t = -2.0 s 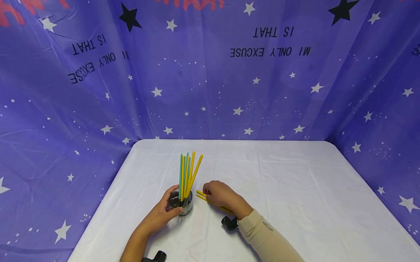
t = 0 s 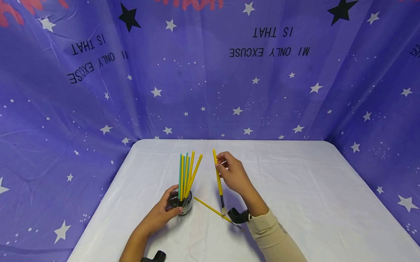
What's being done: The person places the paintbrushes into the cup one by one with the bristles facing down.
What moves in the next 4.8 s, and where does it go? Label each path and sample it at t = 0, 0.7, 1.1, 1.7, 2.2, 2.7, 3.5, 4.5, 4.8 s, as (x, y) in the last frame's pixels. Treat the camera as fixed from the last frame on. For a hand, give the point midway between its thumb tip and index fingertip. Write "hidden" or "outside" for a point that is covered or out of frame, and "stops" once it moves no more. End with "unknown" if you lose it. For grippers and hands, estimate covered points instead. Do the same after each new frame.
thick yellow paintbrush with black ferrule: (219, 183) (215, 174) (214, 167) (207, 169) (197, 178) (193, 181) stops
right hand: (216, 163) (219, 156) (221, 152) (218, 152) (205, 161) (198, 169) (197, 186) (208, 199) (206, 200)

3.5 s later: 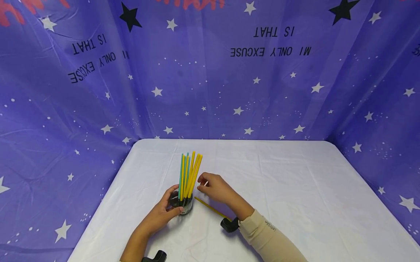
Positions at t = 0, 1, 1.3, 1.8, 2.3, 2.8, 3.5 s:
thin yellow paintbrush with silver ferrule: (216, 211) (216, 211) (216, 211) (216, 211) (217, 212) (219, 203) (213, 183)
right hand: (197, 186) (209, 199) (206, 200) (206, 203) (205, 205) (207, 193) (212, 166)

